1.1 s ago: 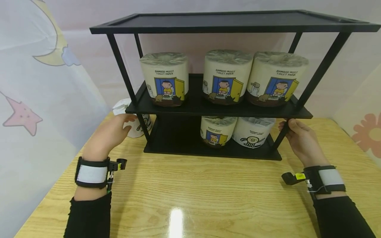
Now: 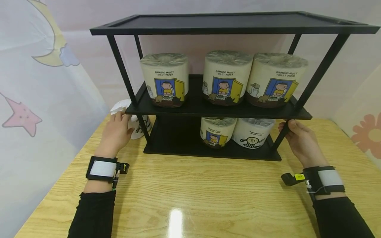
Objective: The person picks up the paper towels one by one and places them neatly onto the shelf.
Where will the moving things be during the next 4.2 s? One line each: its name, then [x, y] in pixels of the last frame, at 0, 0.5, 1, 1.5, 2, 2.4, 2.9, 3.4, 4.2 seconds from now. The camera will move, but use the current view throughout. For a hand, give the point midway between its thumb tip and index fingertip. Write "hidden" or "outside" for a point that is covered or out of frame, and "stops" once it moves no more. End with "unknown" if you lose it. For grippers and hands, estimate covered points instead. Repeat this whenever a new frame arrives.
white-wrapped paper roll with black cartoon: [132, 120] [132, 122] [131, 123] [130, 124] [128, 128] [126, 133] [128, 141] [137, 144] [159, 144]
left hand: [135, 119] [138, 123] [141, 122] [138, 122] [131, 127] [126, 130] [127, 135] [136, 140] [158, 142]

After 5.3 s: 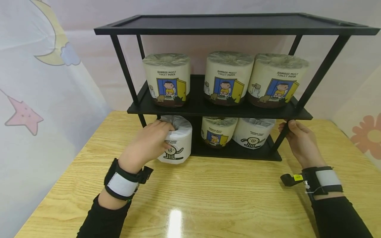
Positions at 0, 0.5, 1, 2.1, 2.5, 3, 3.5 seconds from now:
white-wrapped paper roll with black cartoon: [174, 139] [176, 138] [177, 136] [178, 131] stops
left hand: [175, 140] [177, 138] [179, 136] [181, 130] [181, 128] [181, 126] [180, 124]

